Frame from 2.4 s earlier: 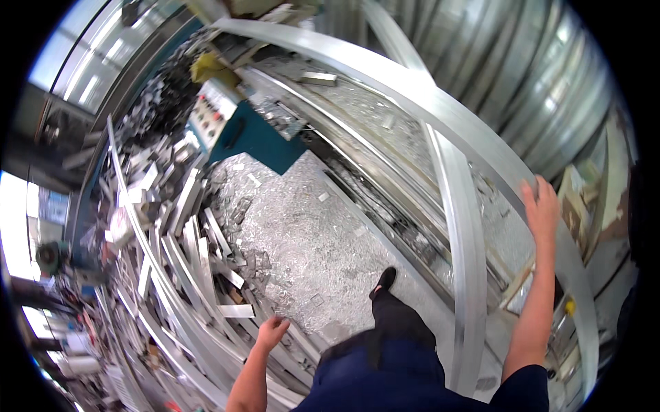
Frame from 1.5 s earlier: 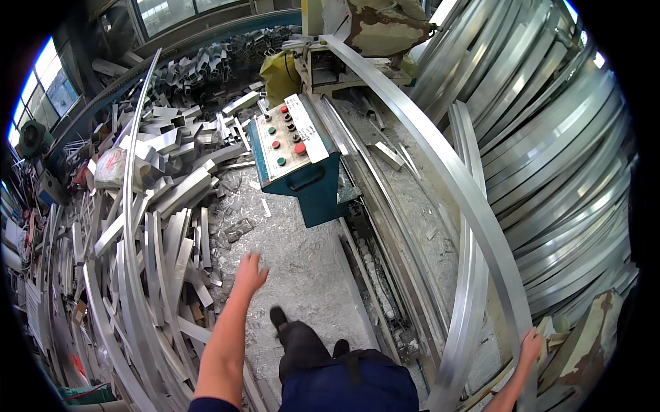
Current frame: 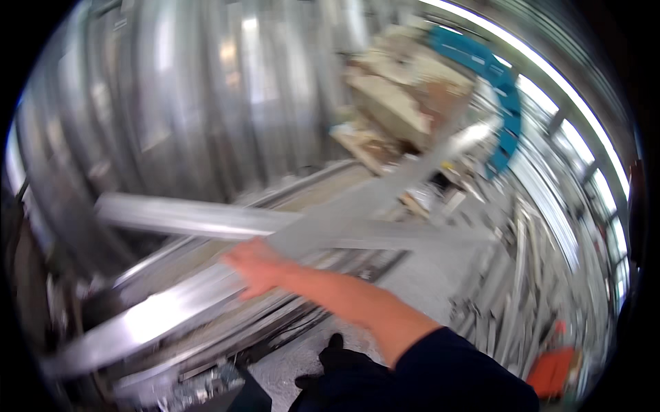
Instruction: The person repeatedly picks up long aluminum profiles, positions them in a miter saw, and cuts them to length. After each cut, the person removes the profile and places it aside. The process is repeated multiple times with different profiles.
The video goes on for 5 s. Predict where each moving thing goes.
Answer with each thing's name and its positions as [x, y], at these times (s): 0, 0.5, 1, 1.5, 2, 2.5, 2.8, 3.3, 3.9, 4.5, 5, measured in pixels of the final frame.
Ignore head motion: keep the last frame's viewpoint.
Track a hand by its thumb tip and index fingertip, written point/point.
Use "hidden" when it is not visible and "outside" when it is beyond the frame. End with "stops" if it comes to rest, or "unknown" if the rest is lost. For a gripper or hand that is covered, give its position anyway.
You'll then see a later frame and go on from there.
long aluminum profile: [284, 243] [165, 293] [128, 301] [114, 307] [117, 306] [118, 306] [119, 305] [120, 306] [121, 304] [129, 301] [129, 300]
right hand: [244, 297]/[227, 256] [267, 279]/[243, 241] [267, 267]/[242, 234] [265, 260]/[241, 230] [263, 260]/[241, 229] [264, 262]/[241, 230] [264, 261]/[242, 230] [264, 263]/[242, 230] stops

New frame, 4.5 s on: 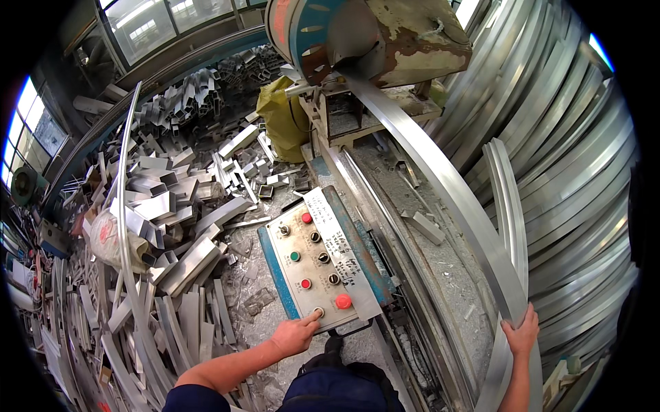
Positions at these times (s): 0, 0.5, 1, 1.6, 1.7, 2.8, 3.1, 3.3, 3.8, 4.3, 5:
long aluminum profile: [461, 196] [462, 196] [463, 197] [501, 269] [518, 295] [529, 395] [540, 384] [518, 381] [436, 396] outside outside
left hand: [311, 334]/[315, 327] [311, 333]/[315, 327] [312, 333]/[316, 326] [276, 225]/[263, 225] [289, 219]/[270, 223] [511, 326]/[516, 324] [510, 324]/[519, 325] [512, 346]/[524, 351] outside outside outside/[465, 410]
right hand: [506, 326]/[533, 303] [506, 326]/[533, 303] [507, 325]/[533, 302] [502, 325]/[528, 307] [495, 312]/[519, 295] outside unknown

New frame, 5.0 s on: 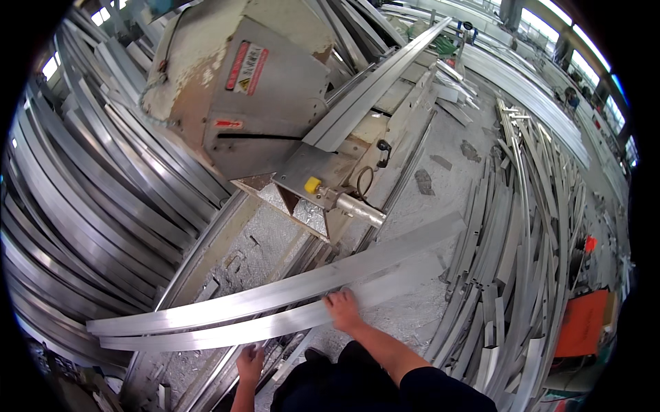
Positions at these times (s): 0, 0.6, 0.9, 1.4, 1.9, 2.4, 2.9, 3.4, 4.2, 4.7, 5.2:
long aluminum profile: [284, 323] [146, 331] stops
long aluminum profile: [376, 91] [402, 70] [404, 68] [312, 133] [243, 266] [170, 370] outside outside [137, 411] [136, 401] [133, 401]
left hand: [260, 350]/[255, 347] [330, 151]/[313, 137] [328, 157]/[306, 137] [239, 251]/[220, 226] outside/[134, 403] [172, 395]/[151, 377] outside outside/[123, 406] outside/[127, 406] outside outside
right hand: [333, 315]/[326, 297] [461, 396]/[471, 388] [436, 400]/[432, 396] [407, 365]/[412, 358] [285, 334]/[287, 329] [282, 232]/[259, 219] [174, 337]/[173, 328] [147, 396]/[151, 394] [180, 363]/[150, 350] [172, 357]/[143, 353] [171, 361]/[145, 348]

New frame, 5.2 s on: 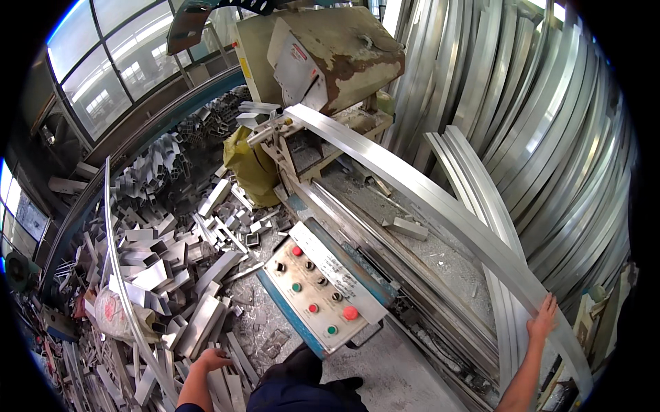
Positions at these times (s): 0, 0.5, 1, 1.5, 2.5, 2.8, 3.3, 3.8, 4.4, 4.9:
long aluminum profile: [449, 209] [402, 175] [380, 166] [378, 169] [403, 169] [458, 212] [477, 234] [497, 250] [509, 266] [508, 258]
left hand: [233, 361]/[228, 357] [254, 151]/[251, 146] [298, 123]/[296, 110] [300, 122]/[297, 109] [351, 156]/[367, 135] [354, 155]/[371, 132] [354, 154]/[374, 133] stops
right hand: [536, 319]/[551, 294] [426, 207]/[425, 215] [430, 192]/[435, 199] [437, 195]/[441, 201] [278, 278]/[289, 282] [288, 273]/[295, 280] [320, 321]/[331, 330] [329, 325]/[340, 332] [332, 330]/[348, 334] [333, 329]/[349, 333]

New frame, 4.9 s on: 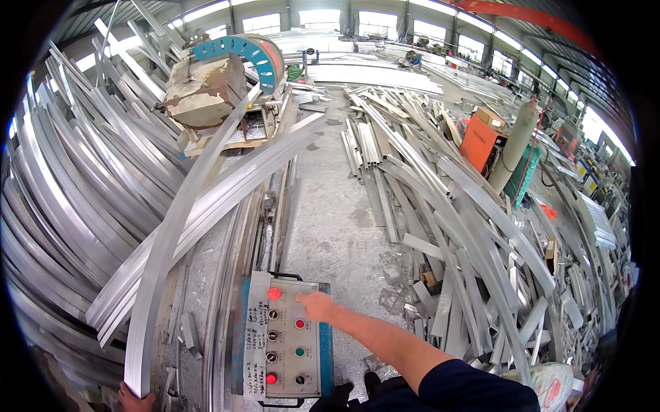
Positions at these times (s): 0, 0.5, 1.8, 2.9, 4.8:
long aluminum profile: [175, 216] [176, 219] [156, 274] [154, 290] [170, 228]
right hand: [307, 308]/[297, 297] [307, 308]/[300, 299] [316, 299]/[306, 293] [319, 296]/[307, 291] [308, 306]/[297, 297]

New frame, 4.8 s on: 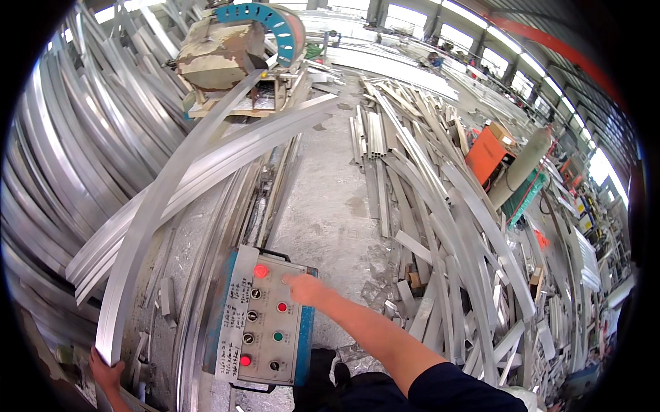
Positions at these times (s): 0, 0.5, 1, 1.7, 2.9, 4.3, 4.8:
long aluminum profile: [163, 187] [169, 180] [174, 174] [178, 173] [220, 123] [246, 129] [257, 154]
right hand: [295, 289]/[284, 278] [288, 301]/[281, 289] [283, 378]/[287, 369] [336, 296]/[336, 293] [339, 180]/[339, 182] [298, 78]/[284, 68] [325, 116]/[313, 106]

